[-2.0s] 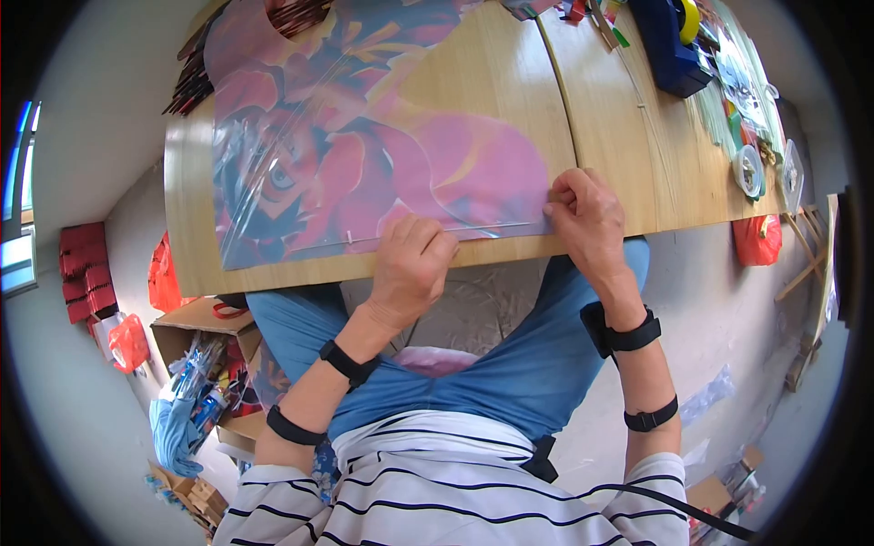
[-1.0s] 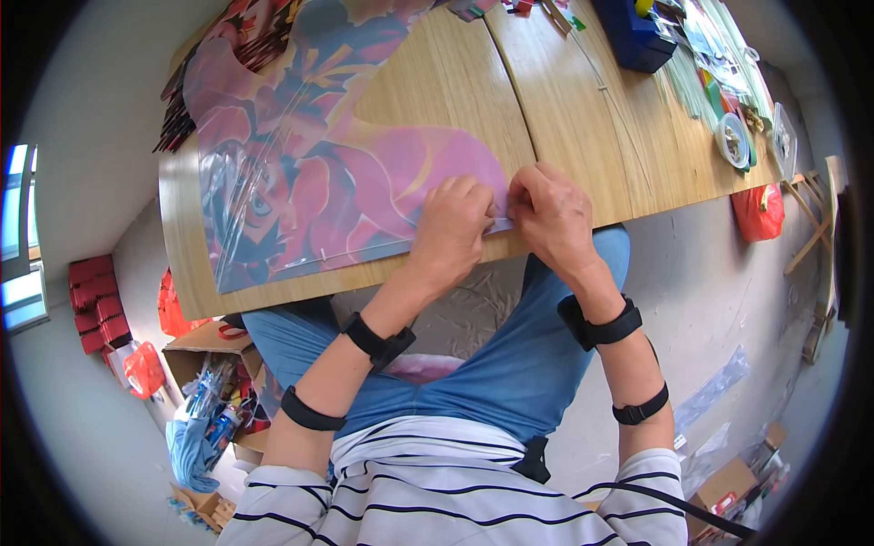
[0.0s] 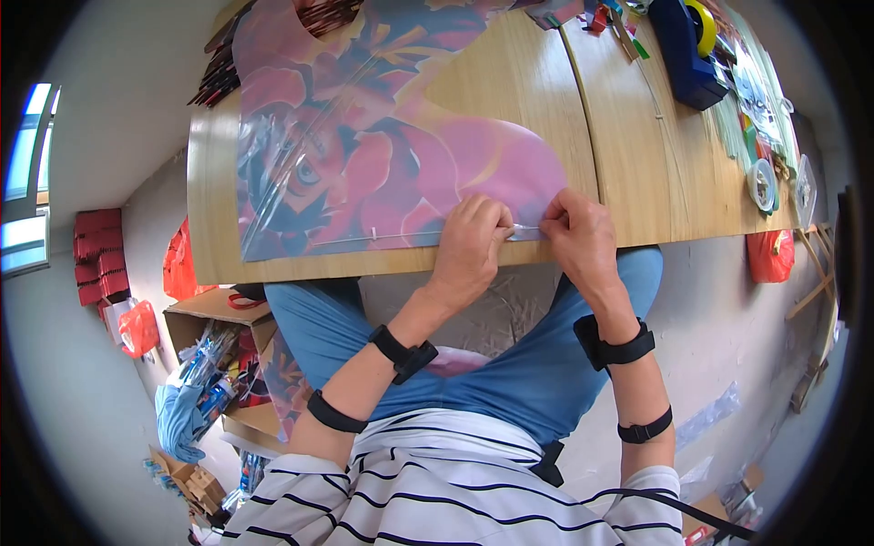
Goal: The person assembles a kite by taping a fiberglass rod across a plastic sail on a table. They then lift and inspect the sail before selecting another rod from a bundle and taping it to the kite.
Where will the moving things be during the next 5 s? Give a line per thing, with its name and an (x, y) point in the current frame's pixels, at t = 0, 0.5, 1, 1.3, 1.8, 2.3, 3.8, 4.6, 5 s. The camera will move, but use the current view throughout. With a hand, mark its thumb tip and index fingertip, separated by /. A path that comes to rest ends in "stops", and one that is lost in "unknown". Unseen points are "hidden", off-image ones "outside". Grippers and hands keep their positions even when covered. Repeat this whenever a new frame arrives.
left hand: (503, 226)/(499, 224) (409, 222)/(405, 226) (351, 243)/(350, 245) (340, 237)/(340, 239) (407, 216)/(397, 218) (442, 223)/(434, 213) (432, 231)/(399, 182) (431, 231)/(400, 182) unknown
right hand: (550, 223)/(554, 218) (550, 224)/(554, 218) (551, 222)/(556, 217) (552, 221)/(557, 216) (505, 240)/(519, 222) (456, 223)/(455, 213) (560, 225)/(561, 205) (560, 221)/(566, 198) (561, 221)/(563, 205)

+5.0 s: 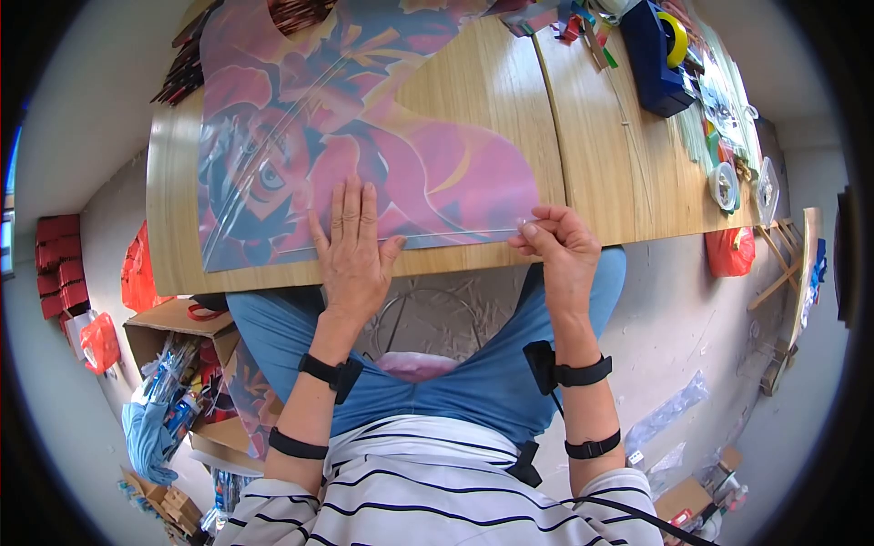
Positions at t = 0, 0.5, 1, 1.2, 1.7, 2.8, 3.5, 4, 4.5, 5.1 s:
right hand: (530, 224)/(532, 208) (532, 230)/(544, 195) (533, 232)/(531, 221) (532, 229)/(529, 224) (535, 225)/(537, 226) (530, 223)/(531, 221) (411, 292)/(425, 232) (437, 290)/(476, 227) (421, 280)/(450, 219) (482, 270)/(519, 217)

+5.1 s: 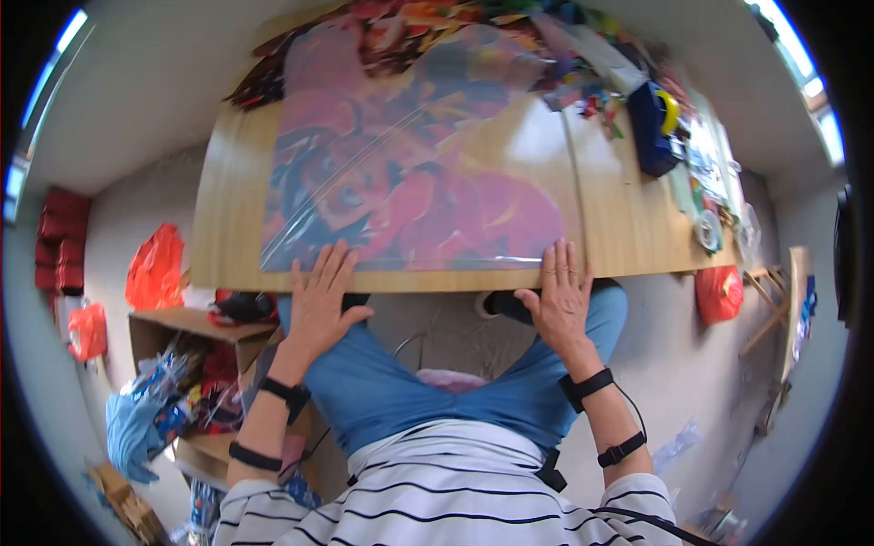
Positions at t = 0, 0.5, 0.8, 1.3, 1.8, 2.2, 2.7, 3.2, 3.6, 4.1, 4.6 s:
small piece of clear tape: hidden hidden hidden (671, 159) (665, 172) (649, 190) (429, 252) (409, 255) (411, 256) (412, 258) hidden
left hand: (371, 311)/(353, 254) (386, 315)/(373, 264) (389, 316)/(380, 272) (396, 321)/(385, 280) (395, 325)/(383, 285) (399, 325)/(390, 286) (424, 343)/(425, 304) (425, 326)/(416, 296) (429, 325)/(418, 294) stops
right hand: (521, 290)/(552, 248) (683, 157)/(682, 156) (677, 147)/(676, 152) (678, 152)/(676, 155) (674, 172)/(671, 175) (658, 179)/(658, 177) (434, 246)/(433, 246) (415, 247)/(414, 247) (423, 250)/(425, 240) (415, 244)/(430, 233) (677, 154)/(681, 159)

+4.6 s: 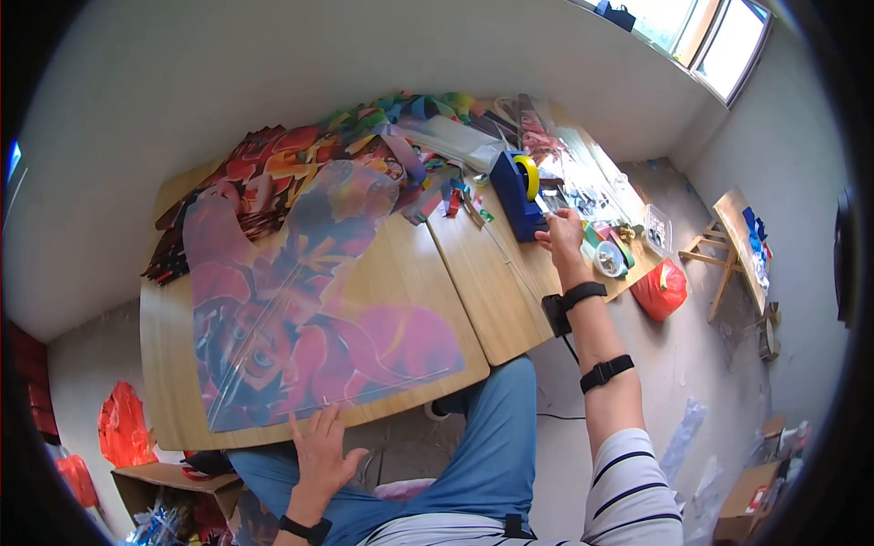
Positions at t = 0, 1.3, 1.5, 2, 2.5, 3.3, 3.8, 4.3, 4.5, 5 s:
pink cartoon-printed plastic kite sail: (300, 308) (300, 308) (300, 308) (300, 308) (300, 308) (300, 308) (292, 318) (290, 330) (280, 329) (223, 423)
thin white fiberglass rod: (377, 392) (377, 392) (377, 392) (377, 392) (377, 392) (377, 392) (366, 384) (364, 417) (352, 408) hidden
small piece of clear tape: (544, 206) (538, 249) (508, 261) (318, 402) (325, 402) (319, 403) hidden hidden hidden hidden
left hand: (364, 455)/(342, 429) (364, 459)/(346, 429) (361, 460)/(344, 429) (334, 476)/(315, 451) (338, 462)/(321, 442) (343, 453)/(325, 429) (326, 458)/(303, 430) (270, 474)/(241, 456) (276, 478)/(263, 465) (155, 451)/(151, 425)
right hand: (547, 212)/(554, 213) (545, 238)/(546, 239) (511, 244)/(513, 245) (314, 394)/(315, 392) (318, 391)/(319, 388) (318, 397)/(325, 388) (346, 429)/(330, 403) (354, 429)/(350, 428) (327, 429)/(325, 428) (298, 411)/(299, 388)

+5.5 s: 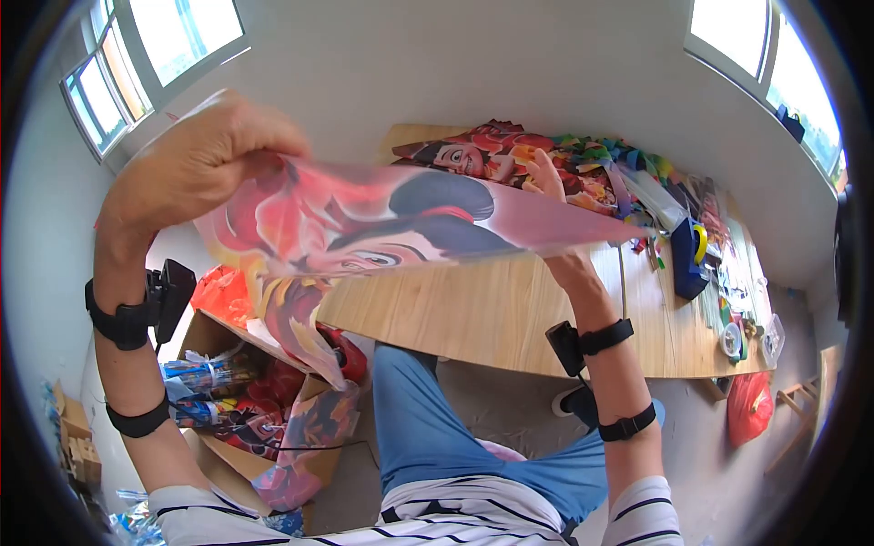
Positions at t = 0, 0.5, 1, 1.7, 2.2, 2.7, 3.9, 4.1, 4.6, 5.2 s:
pink cartoon-printed plastic kite sail: (362, 232) (418, 197) (520, 234) (540, 248) (527, 251) (518, 256) stops
thin white fiberglass rod: hidden hidden hidden (663, 313) (666, 324) hidden (505, 326) (509, 320) (510, 335) (494, 328)
left hand: (268, 170)/(286, 160) (440, 68)/(448, 64) (576, 184)/(579, 184) (530, 291)/(539, 251) (450, 311)/(445, 268) (464, 430)/(567, 424) (501, 327)/(503, 319) (503, 322)/(503, 318) (500, 333)/(501, 330) (494, 323)/(495, 322)
right hand: (501, 239)/(530, 160) (568, 249)/(510, 245) (571, 298)/(548, 305) (668, 330)/(670, 331) (671, 337)/(671, 338) (601, 321)/(599, 319) (537, 339)/(535, 332) (537, 332)/(536, 323) (577, 344)/(579, 341) (564, 343)/(566, 340)

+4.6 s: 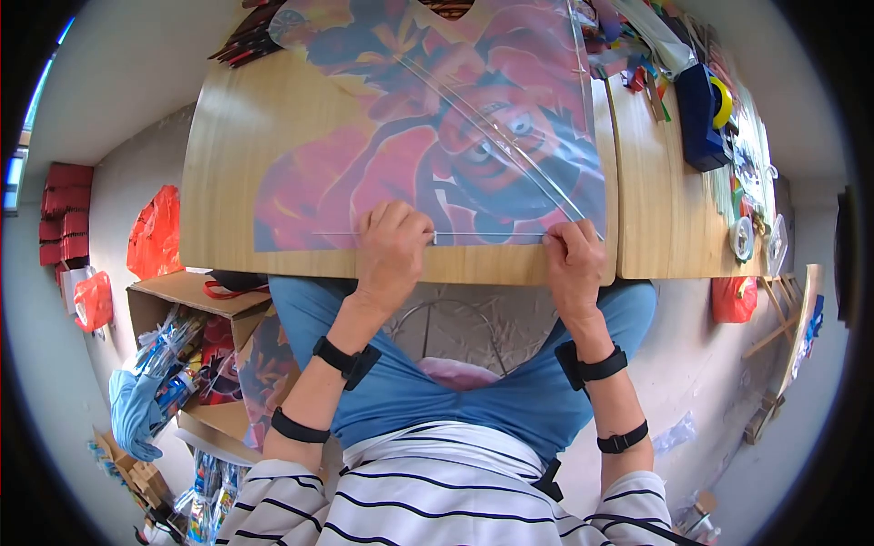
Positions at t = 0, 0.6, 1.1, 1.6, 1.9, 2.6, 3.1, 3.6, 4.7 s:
thin white fiberglass rod: (444, 233) (417, 227) (405, 238) (419, 236) (407, 237) (397, 237) stops
left hand: (427, 235)/(426, 232) (412, 224)/(414, 223) (412, 239)/(411, 237) (417, 238)/(416, 236) (412, 238)/(410, 237) (419, 236)/(418, 235) (418, 235)/(416, 234) (419, 233)/(418, 232) (409, 234)/(409, 234)
right hand: (553, 236)/(556, 234) (533, 234)/(536, 232) (537, 234)/(539, 232) (536, 238)/(537, 235) (525, 241)/(526, 238) (508, 242)/(509, 236) (507, 241)/(504, 234) (504, 234)/(505, 231) (500, 231)/(505, 233)

